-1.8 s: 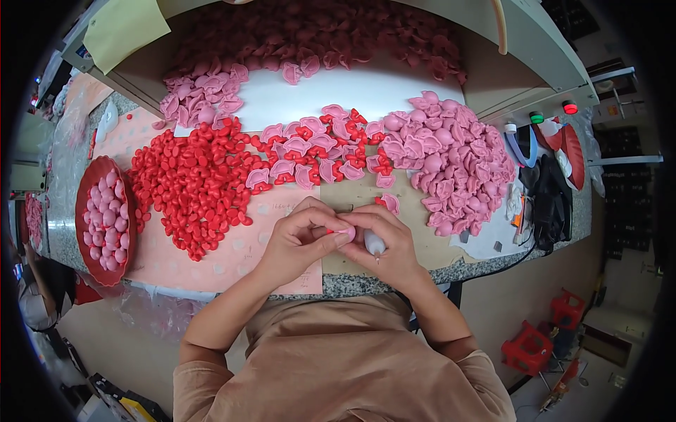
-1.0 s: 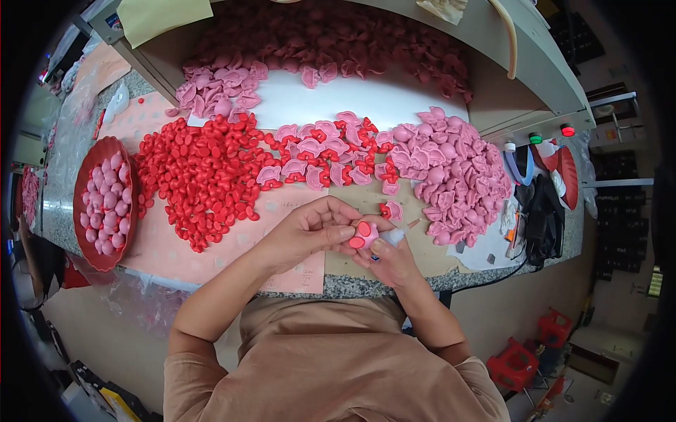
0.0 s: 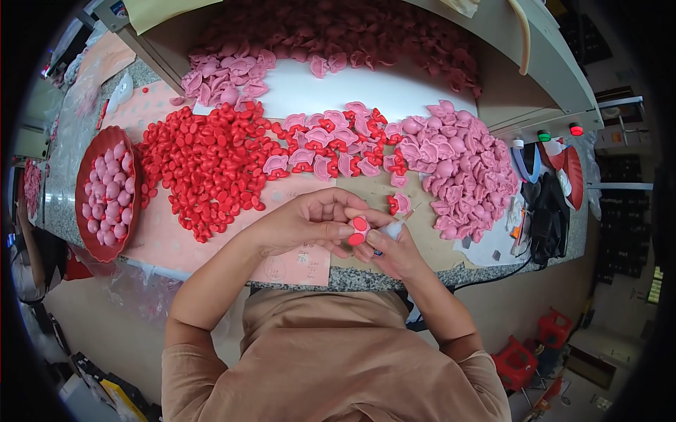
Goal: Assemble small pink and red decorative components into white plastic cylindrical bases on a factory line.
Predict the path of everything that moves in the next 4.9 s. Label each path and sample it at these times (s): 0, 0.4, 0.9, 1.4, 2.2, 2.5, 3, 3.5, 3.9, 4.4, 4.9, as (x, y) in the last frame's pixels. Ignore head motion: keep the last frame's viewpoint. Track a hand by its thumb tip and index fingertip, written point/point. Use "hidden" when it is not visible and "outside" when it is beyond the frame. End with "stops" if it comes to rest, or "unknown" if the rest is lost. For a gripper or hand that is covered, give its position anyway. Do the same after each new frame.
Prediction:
pink plastic toy body with red feet: (358, 230) (355, 218) (353, 219) (354, 212) (347, 212) (347, 213) (347, 204) (350, 206) (350, 210) (351, 211) (347, 215)
left hand: (349, 229)/(364, 210) (345, 221)/(358, 194) (339, 222)/(350, 206) (340, 217)/(346, 201) (335, 215)/(340, 202) (334, 217)/(339, 205) (336, 203)/(339, 195) (337, 201)/(343, 197) (339, 206)/(344, 199) (341, 206)/(346, 200) (339, 212)/(341, 207)
right hand: (369, 234)/(349, 214) (365, 221)/(354, 204) (362, 225)/(351, 209) (364, 220)/(362, 202) (356, 225)/(360, 204) (355, 227)/(359, 206) (354, 222)/(357, 198) (356, 222)/(360, 198) (356, 228)/(359, 205) stops

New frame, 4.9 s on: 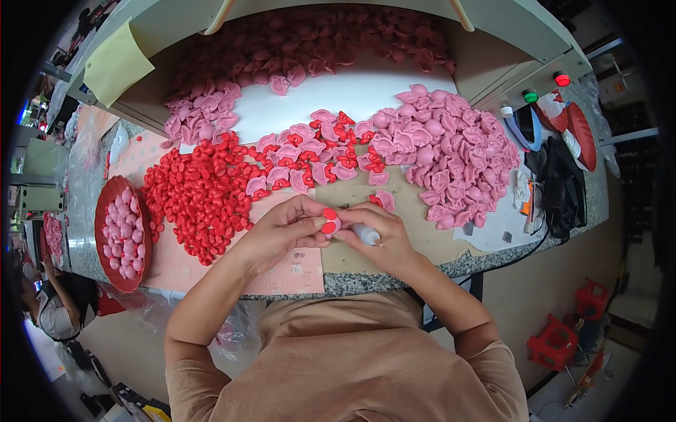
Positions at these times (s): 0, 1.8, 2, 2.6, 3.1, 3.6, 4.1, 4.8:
pink plastic toy body with red feet: (331, 222) (328, 219) (327, 219) (322, 210) (328, 215) (327, 222) (325, 218) (322, 215)
small white glue bottle: (367, 234) (370, 220) (370, 221) (367, 223) (361, 228) (361, 232) (363, 226) (356, 227)
left hand: (321, 220)/(325, 214) (319, 225)/(322, 213) (319, 225)/(322, 214) (317, 222)/(319, 201) (319, 229)/(317, 206) (319, 234)/(314, 214) (318, 228)/(319, 196) (315, 228)/(315, 202)
right hand: (342, 237)/(339, 215) (339, 226)/(333, 211) (339, 226)/(333, 212) (336, 222)/(337, 194) (329, 232)/(328, 201) (328, 237)/(327, 205) (329, 236)/(334, 203) (328, 231)/(327, 203)

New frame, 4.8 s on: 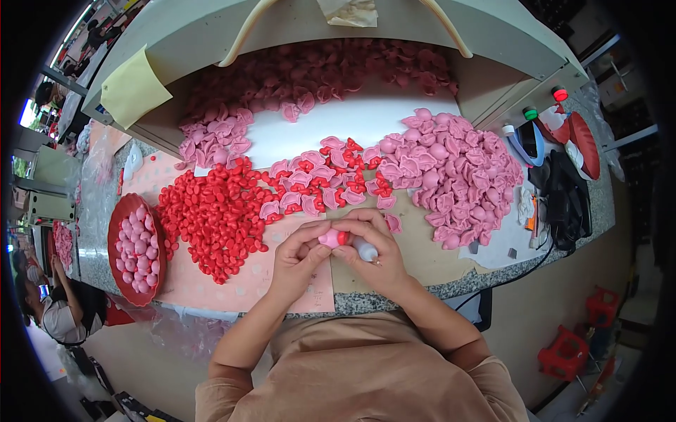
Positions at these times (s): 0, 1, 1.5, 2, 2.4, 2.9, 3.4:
small white glue bottle: (364, 249) (365, 248) (367, 247) (374, 233) stops
left hand: (326, 251)/(326, 226) (324, 240)/(327, 222) (321, 239)/(322, 219) (319, 236)/(328, 217) (321, 238)/(329, 218) stops
right hand: (338, 254)/(337, 228) (339, 246)/(341, 221) (341, 250)/(339, 224) (348, 234)/(340, 223) stops

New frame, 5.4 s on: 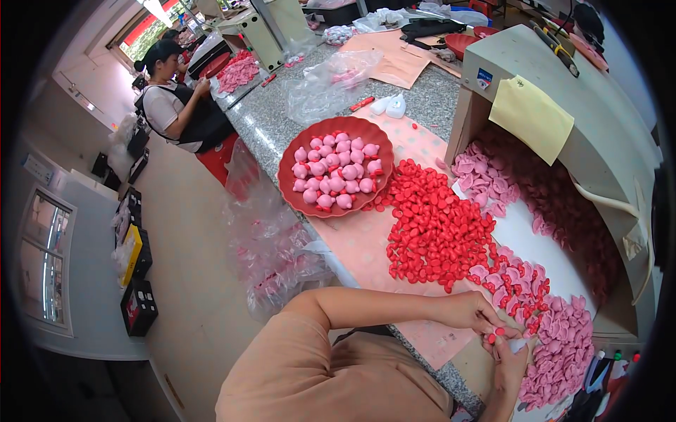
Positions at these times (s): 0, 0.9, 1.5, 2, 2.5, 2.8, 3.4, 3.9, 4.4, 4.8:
pink plastic toy body with red feet: (495, 334) (496, 336) (496, 336) (492, 314) (498, 301) (496, 301) (498, 300) (497, 305) (494, 310) (490, 314)
small white glue bottle: (517, 345) (517, 347) (517, 346) (510, 331) (512, 326) (510, 325) (506, 328) stops
left hand: (488, 332)/(500, 328) (489, 333)/(500, 331) (488, 333)/(500, 331) (486, 315)/(497, 309) (488, 305)/(500, 293) (487, 304)/(497, 292) (489, 301)/(494, 300) (488, 305)/(495, 300) (484, 309)/(492, 303) (482, 313)/(488, 308)
right hand: (498, 337)/(503, 331) (499, 337)/(503, 332) (499, 338)/(502, 331) (496, 321)/(497, 313) (500, 313)/(501, 301) (497, 312)/(498, 301) (494, 314)/(505, 298) (496, 317)/(503, 303) (497, 320)/(501, 310) (493, 322)/(499, 315)

